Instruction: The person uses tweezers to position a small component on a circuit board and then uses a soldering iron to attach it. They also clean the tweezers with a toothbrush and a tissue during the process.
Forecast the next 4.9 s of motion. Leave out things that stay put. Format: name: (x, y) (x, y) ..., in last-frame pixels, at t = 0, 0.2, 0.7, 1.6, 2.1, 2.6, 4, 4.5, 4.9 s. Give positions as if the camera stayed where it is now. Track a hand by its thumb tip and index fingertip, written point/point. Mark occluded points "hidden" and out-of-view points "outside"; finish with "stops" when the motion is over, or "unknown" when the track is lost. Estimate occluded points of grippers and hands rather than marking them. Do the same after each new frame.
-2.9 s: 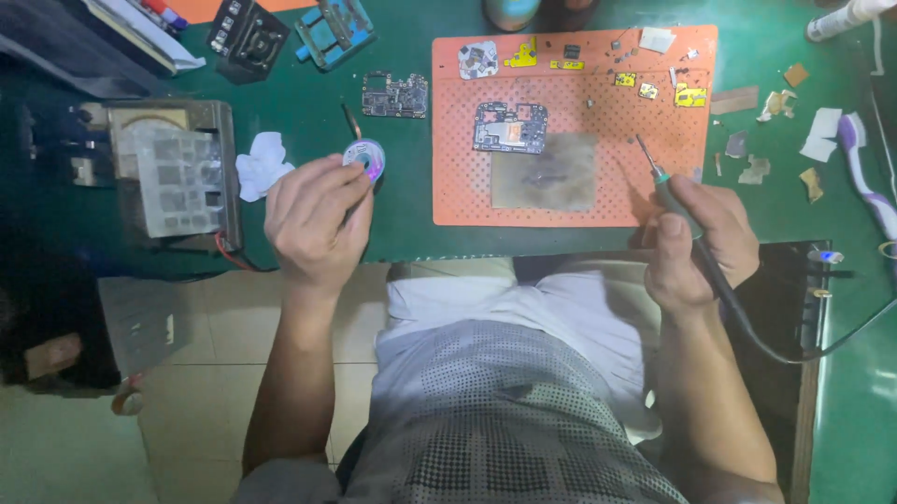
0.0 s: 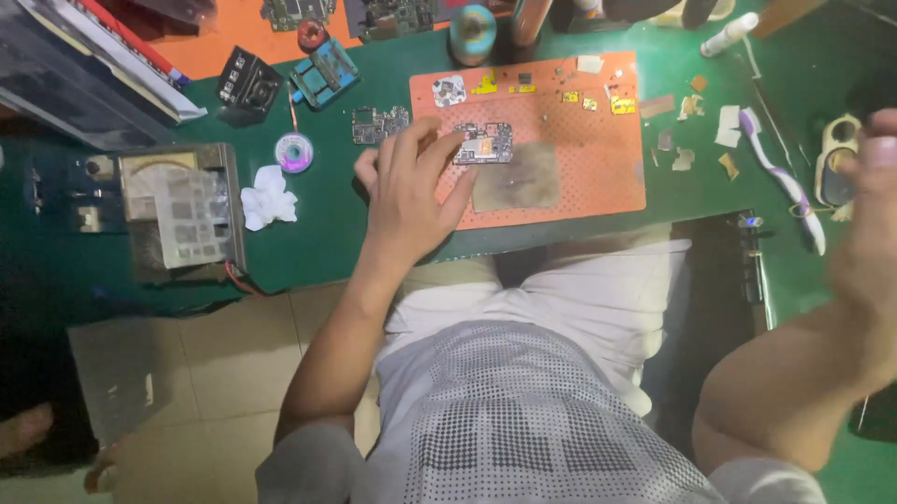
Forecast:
phone circuit board with silver and copper shield: (484, 143) (481, 143) (475, 148) (395, 166) (407, 173) stops
metal tweezers: hidden hidden hidden hidden (801, 204) (613, 275) (467, 211) (465, 214) (472, 207)
purple and white toothbrush: (781, 178) (781, 178) (781, 178) (781, 178) (781, 178) (781, 178) (835, 128) (760, 152) (703, 169)
left hand: (470, 172)/(462, 143) (478, 162)/(465, 126) (456, 151)/(458, 148) (481, 187)/(481, 181) (515, 174)/(513, 181) (567, 274)/(566, 219) (489, 206)/(469, 200) (491, 203)/(471, 204) (496, 200)/(479, 194)
right hand: (887, 144)/(873, 119) (803, 209)/(818, 198) (803, 206)/(807, 188) (842, 145)/(838, 145) (780, 213)/(796, 212) (649, 261)/(643, 262) (825, 177)/(840, 171) unknown

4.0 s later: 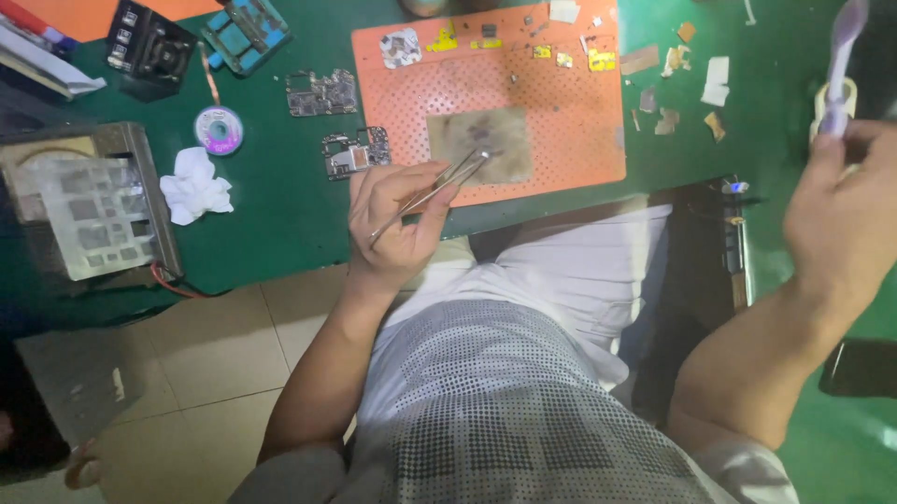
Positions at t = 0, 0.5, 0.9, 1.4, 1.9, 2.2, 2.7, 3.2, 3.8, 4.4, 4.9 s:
purple and white toothbrush: (840, 81) (756, 108) (692, 129) (616, 154) (581, 159) (573, 169) (526, 172) (512, 162) (539, 178) stops
left hand: (453, 188)/(428, 182) (455, 185)/(431, 187) (461, 180)/(440, 175) (450, 177)/(434, 176) (450, 177)/(428, 183) (448, 175)/(425, 182) (454, 169)/(446, 180) stops

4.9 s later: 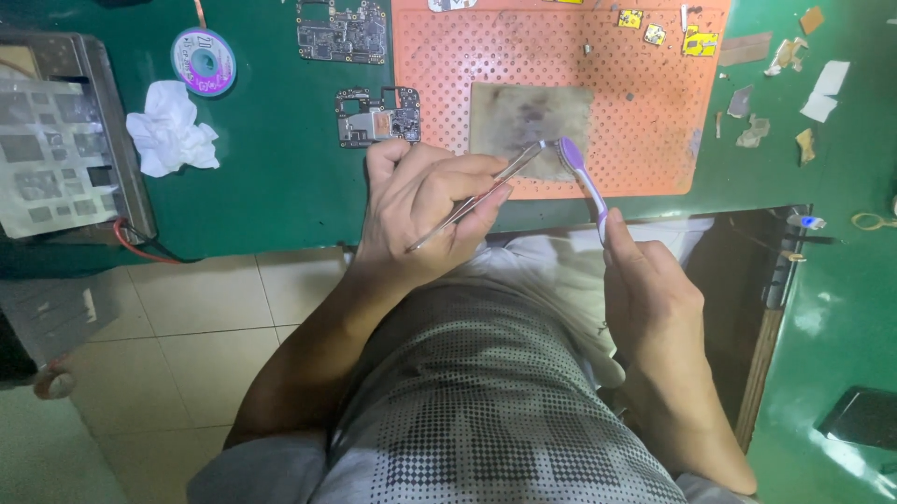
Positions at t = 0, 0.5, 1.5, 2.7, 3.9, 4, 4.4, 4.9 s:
metal tweezers: (474, 199) (468, 195) (449, 235) (452, 238) (457, 223) (448, 229) (442, 236) (452, 238)
purple and white toothbrush: (589, 189) (559, 163) hidden hidden (874, 170) stops
crumpled white tissue: (171, 130) (171, 130) (171, 130) (584, 176) (578, 142) (536, 145) (532, 142) (796, 139)
tiny silver component: (542, 144) (538, 150) (531, 162) (540, 155) hidden hidden hidden (538, 146)
left hand: (506, 184)/(489, 186) (506, 180)/(488, 187) (482, 227)/(468, 220) (489, 227)/(480, 219) (487, 210)/(467, 213) (485, 210)/(466, 217) (483, 216)/(465, 222) (490, 219)/(470, 223)
right hand: (623, 257)/(612, 219) (601, 256)/(590, 203) (803, 126)/(761, 211) (597, 167)/(604, 153) (594, 171)/(598, 149) (546, 191)/(542, 167) (535, 174)/(541, 168) (830, 156)/(836, 148)

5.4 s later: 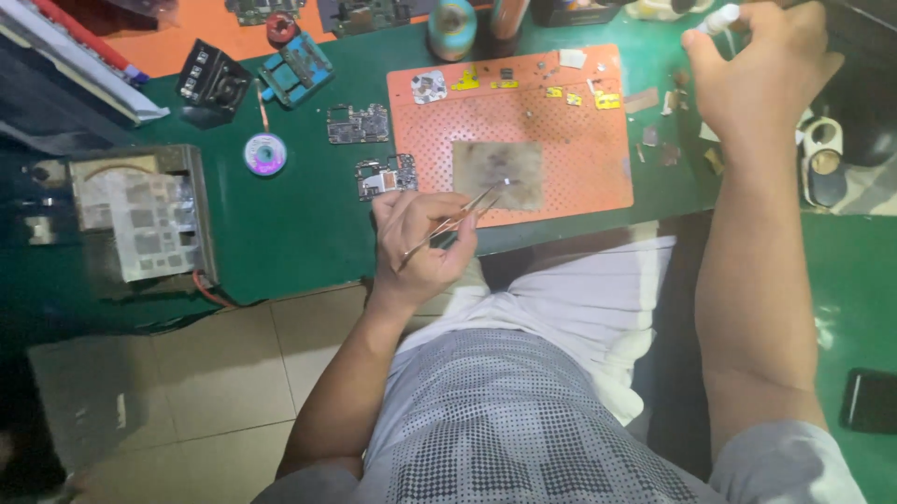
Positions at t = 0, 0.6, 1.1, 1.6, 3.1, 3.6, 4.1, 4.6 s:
metal tweezers: (450, 224) (455, 203) (447, 183) (448, 182) (448, 210) stops
crumpled white tissue: (728, 129) (781, 119) stops
white flux syringe: (716, 24) (580, 184) (541, 184) (530, 170) (584, 194) (534, 198) (534, 200) (782, 82)
left hand: (472, 216)/(457, 215) (476, 195)/(466, 193) (470, 174)/(458, 172) (465, 171)/(458, 174) (472, 197)/(460, 200) (471, 206)/(458, 207) stops
right hand: (693, 37)/(731, 30) (590, 197)/(583, 169) (539, 200)/(545, 183) (530, 187)/(534, 172) (584, 201)/(595, 178) (529, 203)/(532, 186) (532, 204)/(533, 189) (763, 90)/(836, 43)

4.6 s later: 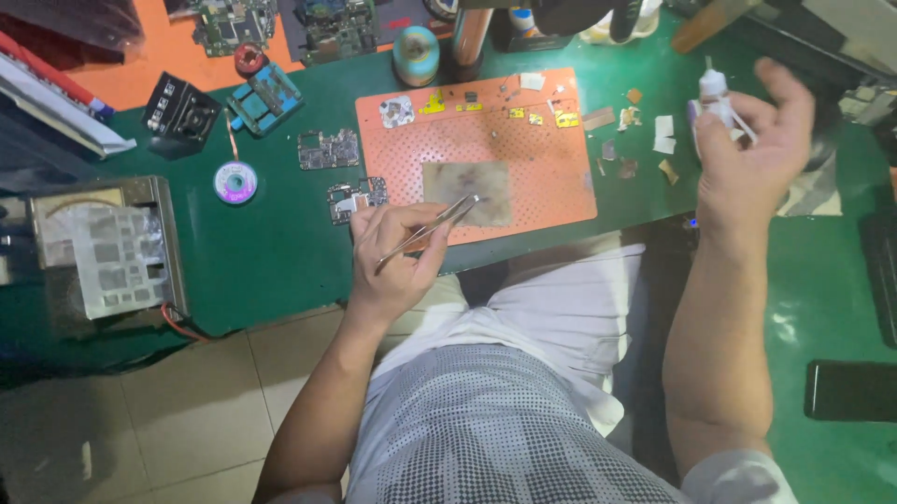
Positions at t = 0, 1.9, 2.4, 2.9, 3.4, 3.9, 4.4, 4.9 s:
soldering iron with green collar: hidden hidden (658, 240) (652, 226) (651, 227) (652, 227) (591, 234) (536, 217)
metal tweezers: (425, 231) (433, 223) (429, 226) (427, 218) (426, 217) (426, 215) (420, 213) (414, 216)
white flux syringe: (716, 101) (680, 71) (680, 71) (680, 71) (680, 71) (680, 71) (680, 71) hidden
left hand: (446, 227)/(433, 221) (453, 218)/(439, 215) (447, 216)/(433, 214) (450, 209)/(430, 209) (448, 206)/(428, 204) (448, 205)/(429, 202) (443, 207)/(426, 202) (440, 207)/(422, 198)

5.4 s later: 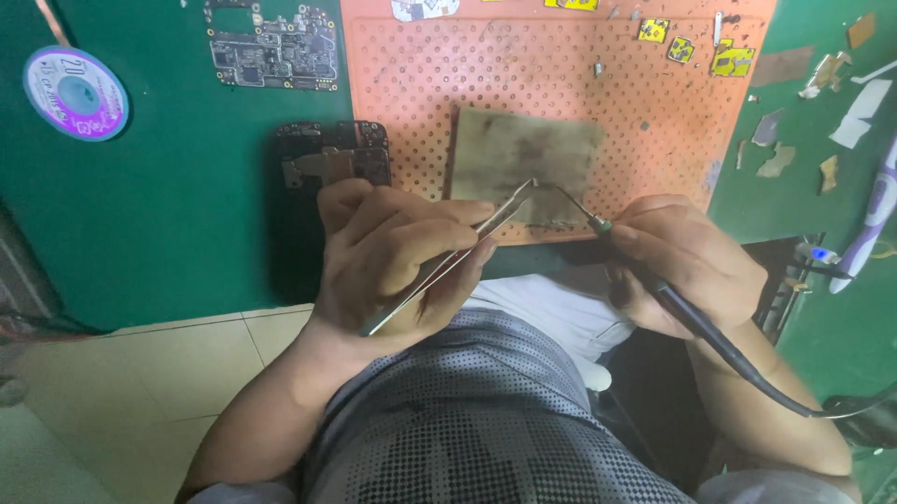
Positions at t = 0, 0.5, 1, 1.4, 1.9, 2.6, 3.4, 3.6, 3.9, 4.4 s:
soldering iron with green collar: (652, 277) (684, 298) (659, 298) (642, 282) (647, 288) (656, 280) stops
metal tweezers: (448, 258) (491, 235) (475, 227) (468, 234) (473, 213) (478, 206) (491, 220) stops
tiny silver component: (535, 182) (537, 185) (539, 182) (545, 184) (552, 180) (556, 176) stops
left hand: (494, 235)/(468, 235) (526, 202)/(503, 228) (523, 201)/(494, 224) (521, 203)/(484, 224) (525, 201)/(496, 207) (531, 203)/(520, 193) (539, 206)/(527, 207) stops
right hand: (614, 268)/(622, 236) (641, 281)/(650, 244) (622, 277)/(624, 246) (607, 270)/(619, 244) (607, 267)/(611, 235) (609, 253)/(624, 232) (603, 243)/(618, 231) (604, 242)/(618, 228) (611, 241)/(619, 227) (603, 249)/(614, 232)

